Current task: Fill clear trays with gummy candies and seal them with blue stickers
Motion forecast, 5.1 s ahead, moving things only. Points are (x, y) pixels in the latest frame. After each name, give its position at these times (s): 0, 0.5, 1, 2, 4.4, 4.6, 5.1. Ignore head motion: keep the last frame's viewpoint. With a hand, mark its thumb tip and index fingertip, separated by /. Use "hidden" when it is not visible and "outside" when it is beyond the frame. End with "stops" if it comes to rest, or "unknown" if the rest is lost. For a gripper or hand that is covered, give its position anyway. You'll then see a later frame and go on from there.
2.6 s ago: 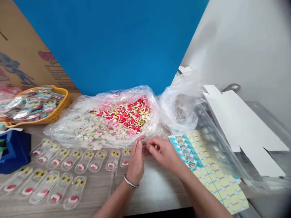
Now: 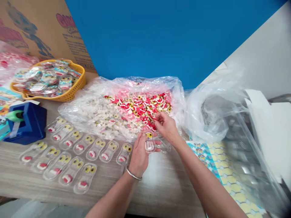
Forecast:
clear candy tray: (150, 142) (161, 152) (167, 160) (174, 164) (104, 178) stops
yellow gummy eyes: (149, 135) (162, 144) (169, 151) (175, 156) (107, 170) stops
red and white gummy mouth: (155, 121) (161, 159) (174, 169) (179, 172) hidden (101, 189) (101, 189)
left hand: (147, 133)/(151, 130) (162, 146)/(166, 144) (181, 157)/(180, 153) (193, 160)/(184, 155) (142, 200)/(145, 191) (183, 195)/(182, 186) (180, 154)/(180, 150)
right hand: (156, 122)/(154, 120) (168, 168)/(162, 164) (186, 181)/(181, 174) (208, 112)/(205, 110) (202, 174)/(200, 170) (203, 170)/(203, 169) (184, 170)/(182, 165)

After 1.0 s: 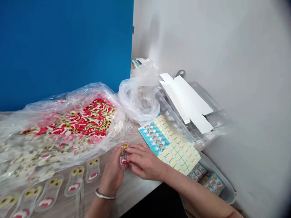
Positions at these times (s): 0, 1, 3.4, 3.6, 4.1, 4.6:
clear candy tray: (124, 156) (133, 155) outside stops
clear candy tray: hidden hidden hidden hidden (119, 156) (97, 146)
yellow gummy eyes: (125, 147) (132, 148) outside stops
red and white gummy mouth: (124, 161) (134, 159) hidden outside stops
left hand: (124, 148)/(127, 144) (137, 143)/(135, 144) (101, 212)/(98, 201) (135, 176)/(134, 170) (119, 146)/(123, 142) (93, 143)/(94, 138)
right hand: (131, 163)/(127, 161) (145, 100)/(144, 100) (149, 149)/(149, 146) (154, 145)/(154, 143) (124, 157)/(119, 155) (106, 117)/(106, 118)

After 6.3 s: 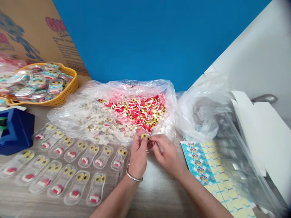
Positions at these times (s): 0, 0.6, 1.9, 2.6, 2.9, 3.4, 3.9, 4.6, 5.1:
clear candy tray: (146, 142) (145, 141) (162, 148) (162, 149) (163, 150) (164, 151) (167, 147) (175, 171) (153, 183)
yellow gummy eyes: (145, 136) (144, 135) (164, 142) (163, 144) (164, 143) (164, 144) (167, 142) (174, 164) (153, 174)
red and white gummy mouth: hidden (150, 123) (162, 155) (163, 155) (163, 155) (163, 157) (166, 153) hidden hidden
clear plastic lid: hidden hidden hidden hidden hidden hidden hidden (175, 171) (153, 182)
left hand: (148, 136)/(146, 132) (144, 135)/(143, 131) (164, 153)/(162, 136) (166, 155)/(163, 138) (167, 154)/(164, 138) (166, 149)/(163, 139) (169, 145)/(164, 138) (177, 172)/(174, 157) (155, 183)/(153, 167)
right hand: (156, 143)/(149, 139) (154, 126)/(151, 126) (165, 160)/(161, 156) (166, 157)/(164, 157) (169, 150)/(166, 147) (179, 146)/(176, 143) (199, 121)/(198, 120) (178, 164)/(176, 163) (154, 176)/(156, 171)

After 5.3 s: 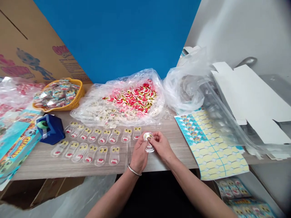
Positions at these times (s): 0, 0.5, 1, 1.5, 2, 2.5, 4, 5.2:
clear candy tray: (149, 142) (150, 142) (151, 142) (151, 142) (147, 133) stops
yellow gummy eyes: (148, 137) (149, 137) (151, 137) (150, 138) (147, 129) (146, 129) hidden hidden
red and white gummy mouth: hidden hidden (151, 148) (151, 148) hidden hidden (144, 135) (144, 135)
clear plastic lid: (149, 142) (150, 141) (151, 142) (151, 142) (147, 133) stops
left hand: (149, 139)/(147, 132) (149, 140)/(149, 132) (149, 141)/(148, 132) (151, 143)/(150, 134) (148, 144)/(152, 136) (147, 142)/(150, 137) (135, 111)/(138, 110) (140, 113)/(143, 112)
right hand: (148, 138)/(151, 137) (150, 138)/(152, 139) (151, 139)/(151, 138) (151, 140)/(153, 140) (149, 131)/(148, 129) (161, 129)/(158, 125) (148, 106)/(147, 107) (143, 115)/(138, 114)

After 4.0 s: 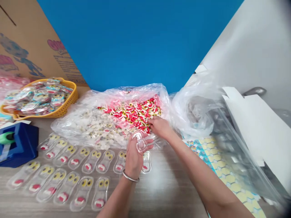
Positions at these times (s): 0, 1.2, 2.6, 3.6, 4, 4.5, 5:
clear candy tray: (140, 142) (143, 143) (142, 145) (142, 144) (141, 143) (154, 150) (176, 157)
yellow gummy eyes: hidden (143, 137) (143, 140) (141, 140) (140, 139) (154, 144) (175, 150)
red and white gummy mouth: hidden hidden hidden hidden (148, 125) (155, 156) (180, 161)
left hand: (138, 135)/(141, 132) (144, 138)/(147, 134) (142, 138)/(145, 135) (137, 137)/(141, 132) (135, 136)/(140, 132) (151, 142)/(155, 137) (172, 146)/(172, 142)
right hand: (152, 125)/(150, 125) (147, 140)/(140, 138) (147, 149)/(142, 147) (154, 129)/(151, 129) (150, 125)/(148, 126) (158, 155)/(154, 158) (200, 128)/(195, 126)

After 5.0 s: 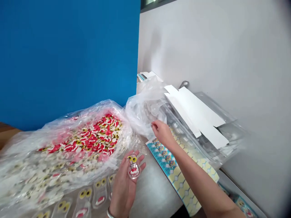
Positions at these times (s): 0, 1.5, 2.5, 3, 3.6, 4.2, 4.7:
clear candy tray: (133, 167) outside outside outside stops
clear candy tray: hidden hidden hidden (124, 186) (98, 181) (97, 176) (99, 179)
yellow gummy eyes: (133, 160) outside outside outside stops
red and white gummy mouth: (134, 171) outside outside outside hidden hidden hidden
yellow gummy eyes: hidden hidden hidden hidden hidden (107, 146) (99, 171)
left hand: (129, 158)/(132, 152) outside outside (118, 177)/(121, 164) (96, 170)/(99, 168) (85, 168)/(99, 162) (100, 169)/(105, 164)
right hand: (153, 128)/(150, 127) outside (140, 167)/(141, 164) (125, 191)/(121, 193) (114, 140)/(113, 140) (108, 146)/(106, 149) (104, 164)/(100, 164)

